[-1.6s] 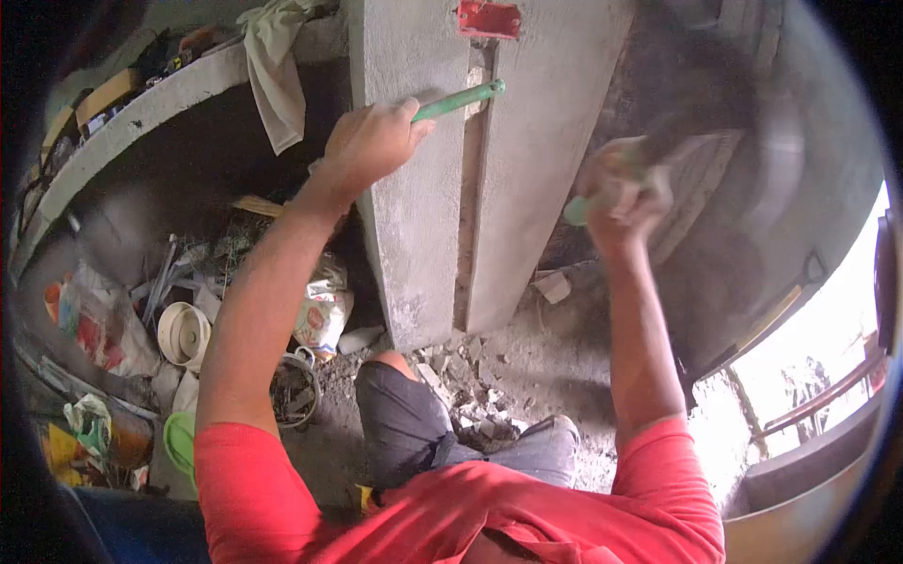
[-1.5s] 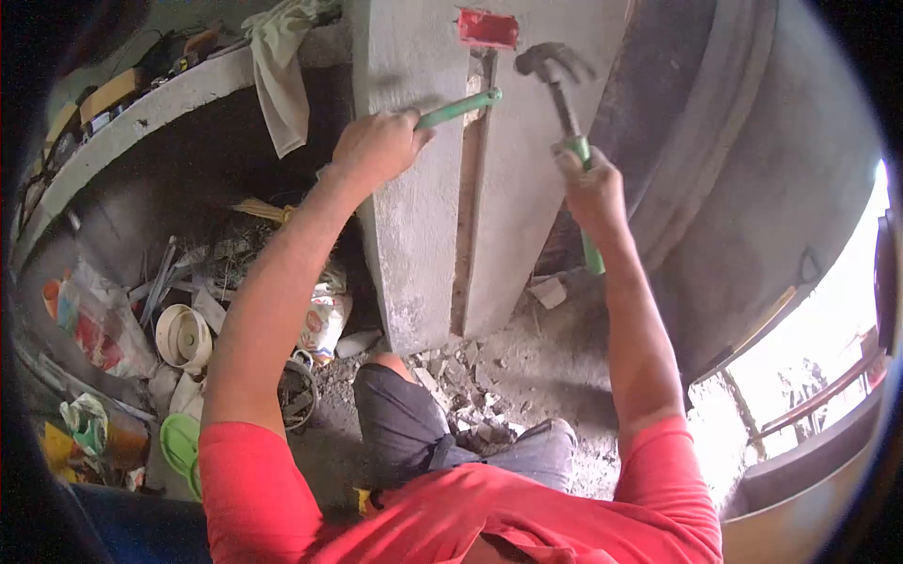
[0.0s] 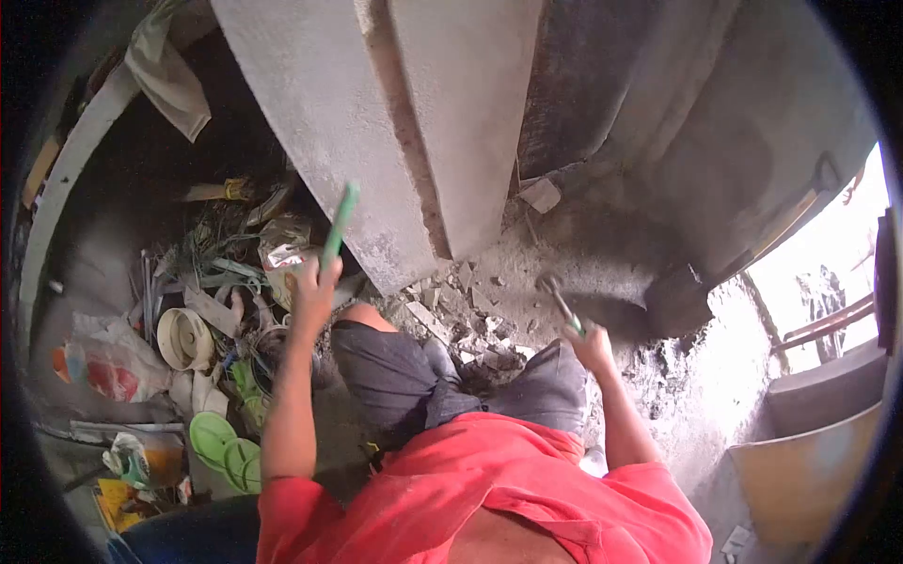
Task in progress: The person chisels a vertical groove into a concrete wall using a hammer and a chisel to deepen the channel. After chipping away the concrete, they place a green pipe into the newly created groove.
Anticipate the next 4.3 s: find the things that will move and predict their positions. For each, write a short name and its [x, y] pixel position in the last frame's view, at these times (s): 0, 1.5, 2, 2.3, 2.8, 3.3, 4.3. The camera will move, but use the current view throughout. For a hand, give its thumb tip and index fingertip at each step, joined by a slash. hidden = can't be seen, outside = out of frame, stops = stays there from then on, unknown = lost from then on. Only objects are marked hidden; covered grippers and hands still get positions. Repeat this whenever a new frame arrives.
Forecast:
claw hammer with green handle: [569, 316] [596, 295] [572, 47] [589, 19] [622, 28] [650, 22] [498, 107]
green pipe-like chisel: [333, 245] outside outside outside outside outside [325, 34]
left hand: [335, 256]/[326, 265] outside outside outside outside outside [324, 64]/[299, 46]
right hand: [565, 323]/[578, 326] [588, 297]/[589, 306] [549, 51]/[535, 60] [559, 19]/[542, 44] [598, 16]/[576, 37] [621, 5]/[599, 29] [486, 117]/[490, 136]

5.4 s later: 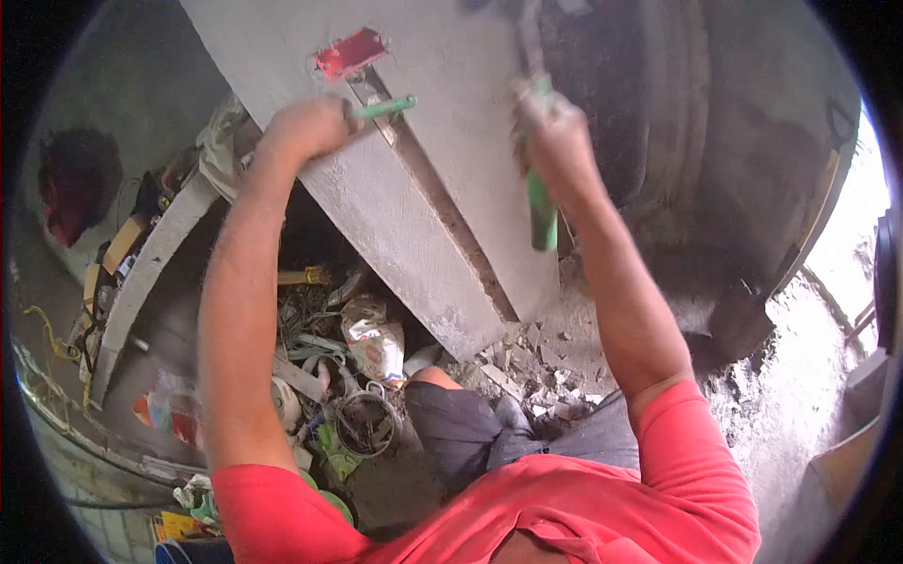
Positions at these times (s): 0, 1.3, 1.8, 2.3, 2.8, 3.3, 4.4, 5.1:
claw hammer with green handle: [539, 90] [593, 258] [546, 165] [490, 110] [528, 101] [512, 126] [511, 68] [518, 36]
green pipe-like chisel: [361, 113] [341, 183] [357, 184] [348, 168] [353, 133] [346, 149] [339, 159] [359, 115]
left hand: [356, 116]/[342, 112] [345, 193]/[334, 203] [359, 199]/[345, 196] [349, 181]/[337, 179] [345, 143]/[329, 140] [341, 162]/[327, 154] [335, 172]/[327, 167] [348, 125]/[334, 120]
right hand: [514, 88]/[516, 115] [587, 254]/[584, 271] [497, 181]/[510, 178] [445, 143]/[457, 142] [500, 102]/[500, 122] [484, 138]/[494, 148] [456, 89]/[472, 98] [479, 44]/[493, 62]

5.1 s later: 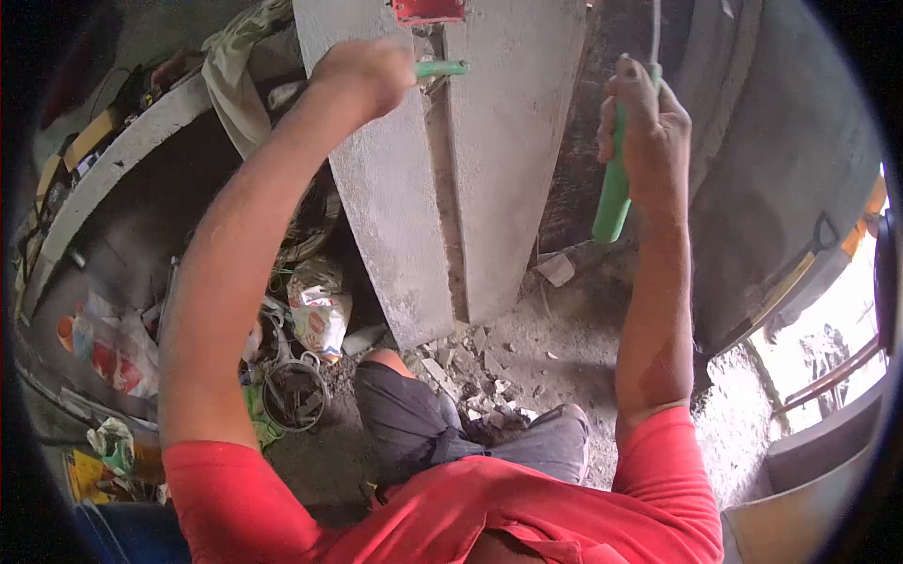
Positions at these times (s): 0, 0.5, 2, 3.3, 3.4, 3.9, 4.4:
claw hammer with green handle: [649, 78] [535, 118] [574, 105] [509, 108] [520, 92] [533, 123] [595, 154]
green pipe-like chisel: [420, 69] [401, 76] [394, 76] [392, 117] [391, 118] [398, 126] [395, 98]
left hand: [406, 75]/[390, 64] [393, 81]/[375, 71] [386, 82]/[371, 74] [384, 141]/[369, 127] [383, 141]/[367, 126] [397, 145]/[382, 127] [383, 116]/[370, 93]
right hand: [620, 67]/[606, 84] [523, 120]/[529, 136] [567, 84]/[565, 101] [499, 127]/[528, 120] [502, 113]/[530, 108] [519, 138]/[544, 140] [580, 166]/[592, 163]

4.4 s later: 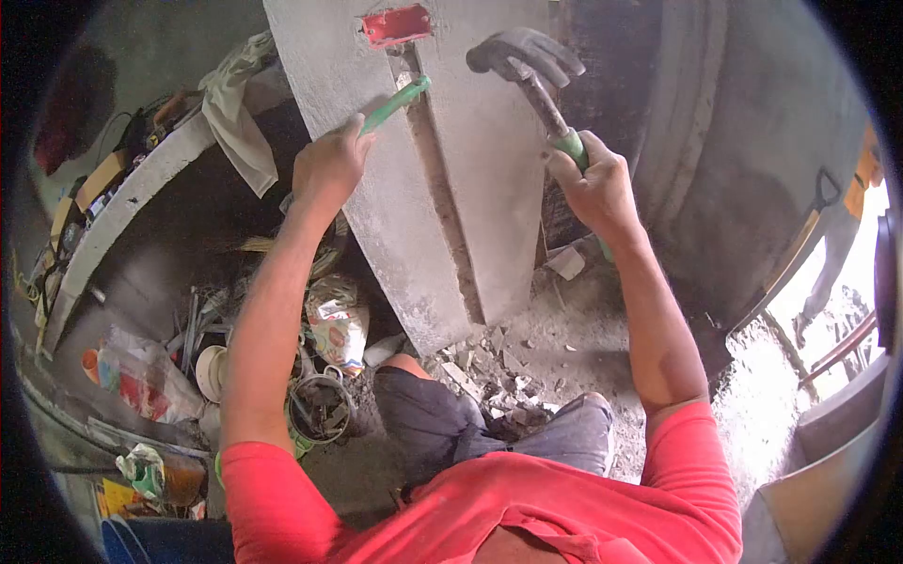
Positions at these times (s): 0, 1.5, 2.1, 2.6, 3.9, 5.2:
claw hammer with green handle: [562, 138] [503, 147] [599, 397] [599, 392] [449, 96] [592, 363]
green pipe-like chisel: [378, 116] [382, 121] [383, 337] [349, 195] [371, 128] [380, 326]
left hand: [369, 133]/[356, 114] [377, 151]/[367, 136] [393, 346]/[375, 341] [354, 219]/[340, 223] [365, 144]/[352, 149] [378, 333]/[364, 321]
right hand: [548, 151]/[561, 147] [504, 166]/[517, 160] [589, 394]/[593, 402] [593, 390]/[591, 399] [460, 113]/[475, 92] [589, 375]/[600, 374]

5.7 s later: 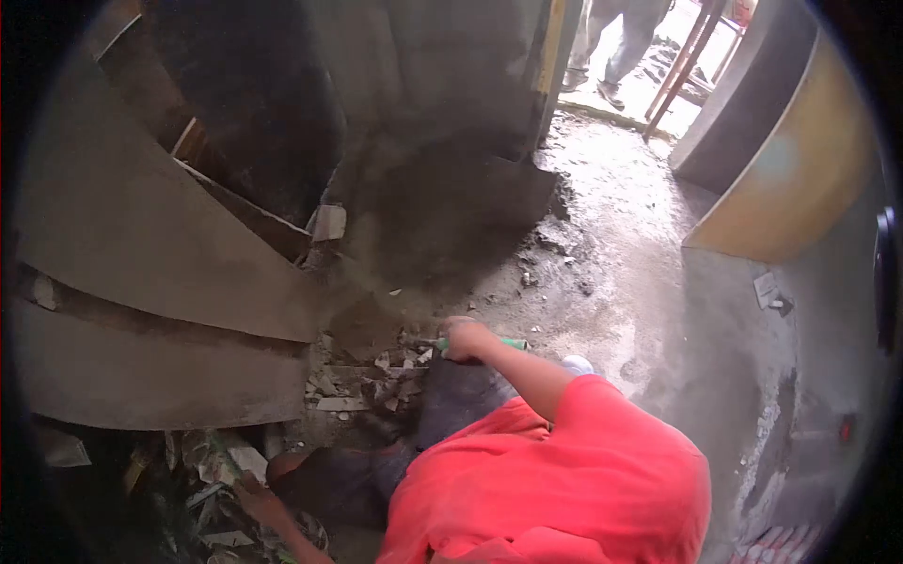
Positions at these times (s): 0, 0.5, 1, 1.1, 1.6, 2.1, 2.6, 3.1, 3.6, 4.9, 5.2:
claw hammer with green handle: [446, 343] [447, 341] [445, 341] [443, 345] [336, 300] [102, 253] [115, 276] [95, 270] [60, 249] hidden [40, 310]
green pipe-like chisel: [229, 462] [65, 449] hidden hidden hidden hidden hidden hidden hidden [49, 378] [48, 382]
left hand: [247, 471]/[233, 476] [85, 470]/[90, 467] unknown
right hand: [450, 349]/[449, 337] [445, 348]/[439, 325] [444, 352]/[444, 331] [441, 356]/[444, 337] [337, 312]/[349, 302] [90, 286]/[94, 263] [98, 300]/[103, 281] [94, 286]/[98, 267] [50, 306]/[60, 281] unknown

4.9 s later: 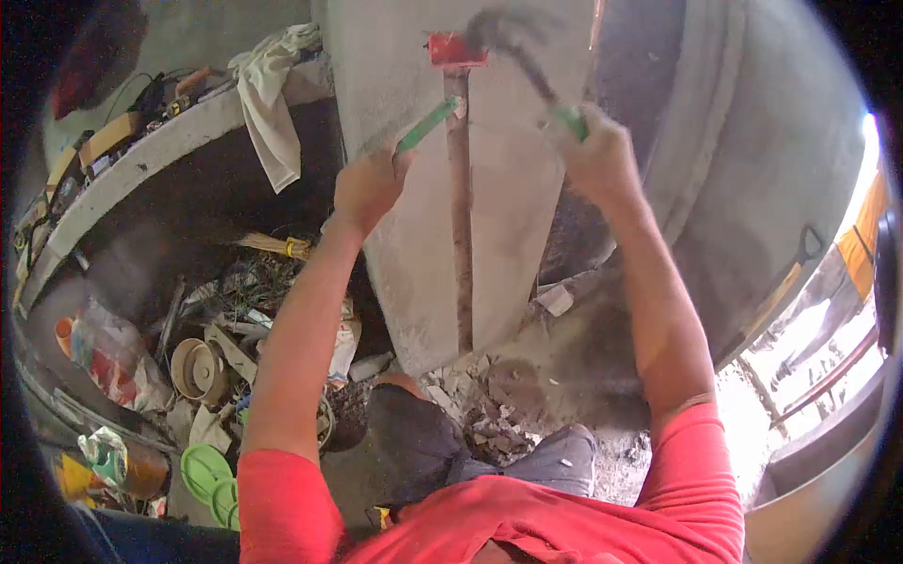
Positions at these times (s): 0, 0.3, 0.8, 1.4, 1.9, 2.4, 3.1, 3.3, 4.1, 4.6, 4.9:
claw hammer with green handle: [559, 107] [522, 133] [603, 214] [672, 171] [637, 128] [660, 125] [697, 109] [679, 146] [652, 135] [554, 141] [663, 125]
green pipe-like chisel: [413, 137] [413, 136] [418, 136] [438, 101] [434, 100] [435, 96] [482, 152] [442, 85] [457, 83] stops
left hand: [411, 149]/[391, 147] [413, 153]/[395, 149] [422, 165]/[399, 156] [423, 113]/[410, 102] [431, 109]/[410, 95] [425, 105]/[415, 91] [457, 136]/[448, 125] [438, 111]/[423, 102] [447, 86]/[424, 78] [453, 79]/[433, 65] [450, 77]/[433, 62]
right hand: [554, 127]/[566, 116] [536, 135]/[547, 117] [592, 220]/[602, 219] [635, 168]/[626, 168] [615, 120]/[607, 115] [639, 111]/[624, 111] [681, 96]/[667, 112] [660, 130]/[650, 142] [647, 128]/[630, 148] [564, 128]/[561, 140] [654, 99]/[635, 116]

